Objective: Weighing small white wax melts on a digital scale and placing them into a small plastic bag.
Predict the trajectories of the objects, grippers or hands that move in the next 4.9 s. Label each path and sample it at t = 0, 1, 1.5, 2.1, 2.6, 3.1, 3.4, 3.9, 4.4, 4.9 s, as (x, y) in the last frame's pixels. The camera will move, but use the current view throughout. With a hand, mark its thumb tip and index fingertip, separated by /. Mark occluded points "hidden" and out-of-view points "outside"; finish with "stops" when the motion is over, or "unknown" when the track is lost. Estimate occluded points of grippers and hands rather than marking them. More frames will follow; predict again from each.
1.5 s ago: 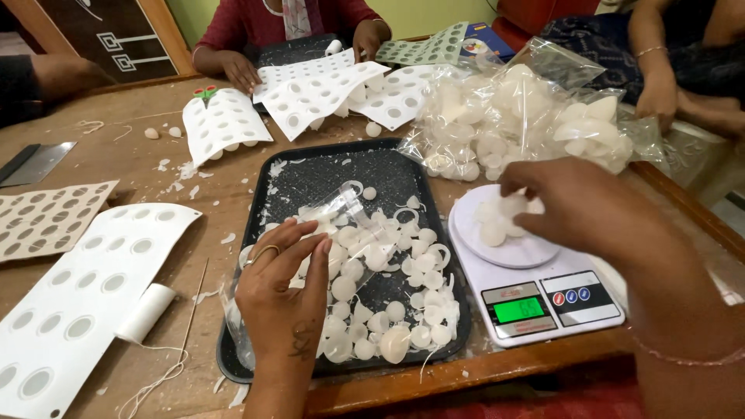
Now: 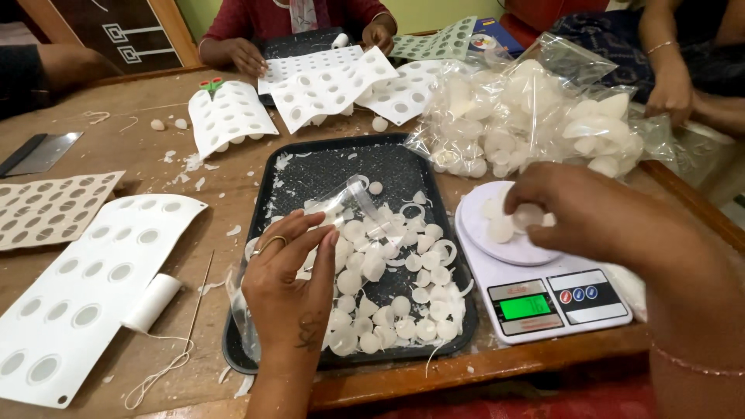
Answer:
small clear plastic bag: (326, 235) (321, 234) (312, 235) (305, 236) (316, 231) (317, 234) (300, 232) (273, 234) (267, 225) (309, 231)
large off-white wax melt: (527, 216) (530, 243) stops
round white wax melt: hidden hidden hidden (571, 179) (551, 208) stops
round white wax melt: hidden hidden hidden hidden hidden hidden hidden (369, 231) (455, 146) (619, 123)
left hand: (333, 235)/(332, 227) (327, 234)/(326, 227) (319, 234)/(319, 227) (315, 233)/(315, 227) (326, 232)/(325, 226) (324, 237)/(326, 231) (310, 235)/(310, 229) (283, 232)/(282, 224) (274, 233)/(273, 226) (315, 238)/(312, 231)
right hand: (523, 242)/(510, 218) (517, 243)/(526, 235) (385, 290)/(373, 278) (566, 175)/(560, 163) (570, 209)/(563, 189) (577, 203)/(568, 195) (572, 192)/(567, 180) (382, 239)/(369, 218) (462, 158)/(452, 142) (610, 126)/(619, 113)

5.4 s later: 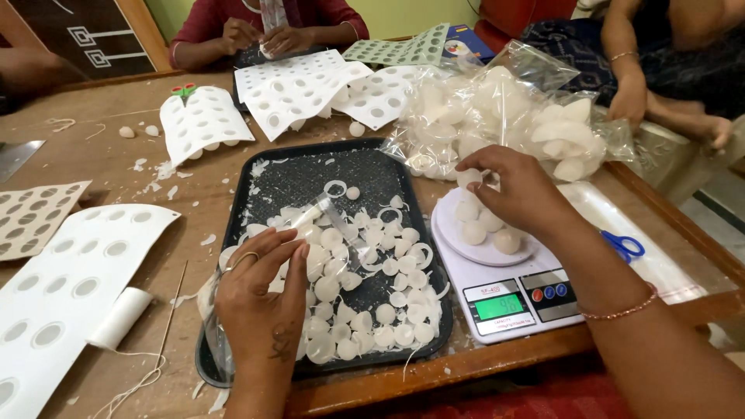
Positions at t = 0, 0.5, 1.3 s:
round white wax melt: (469, 178) (457, 197) (461, 196)
right hand: (471, 190)/(462, 168) (456, 193)/(453, 191) (697, 168)/(675, 163)

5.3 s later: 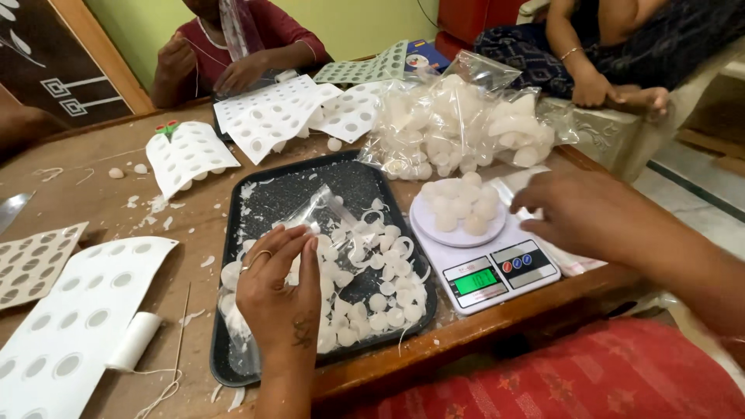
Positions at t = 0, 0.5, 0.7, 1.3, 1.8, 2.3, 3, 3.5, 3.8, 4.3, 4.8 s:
large off-white wax melt: (475, 225) (482, 223) (484, 192) (487, 162) (489, 160) (415, 253) (393, 262) (378, 269) stops
small white wax melt: hidden hidden hidden hidden hidden hidden (385, 298) (480, 215) (480, 221) stops
right hand: (534, 234)/(529, 212) (485, 240)/(489, 214) (491, 214)/(499, 185) (494, 176)/(501, 144) (499, 176)/(507, 143) (420, 261)/(422, 242) (380, 301)/(374, 304) (482, 221)/(475, 211) (486, 219)/(484, 212) (495, 192)/(505, 181) (477, 201)/(486, 187)

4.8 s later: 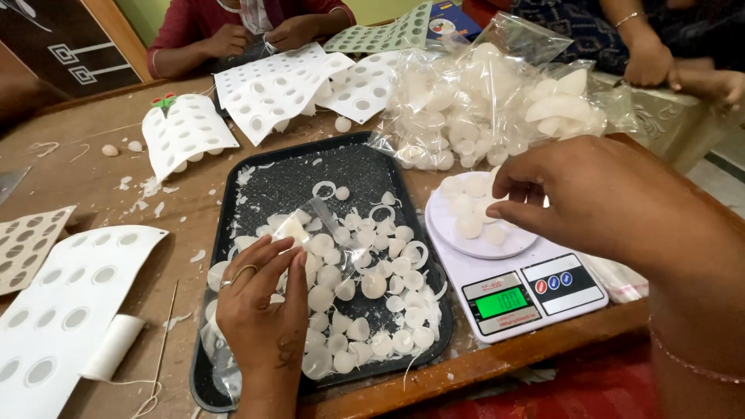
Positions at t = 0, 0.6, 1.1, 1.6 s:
small clear plastic bag: (296, 242) (297, 247) (303, 245) (360, 261)
left hand: (299, 255)/(298, 250) (299, 257)/(300, 252) (306, 259)/(305, 252) (355, 266)/(357, 257)
right hand: (495, 217)/(507, 198) (510, 202)/(519, 184) (481, 212)/(489, 196) (558, 166)/(561, 148)

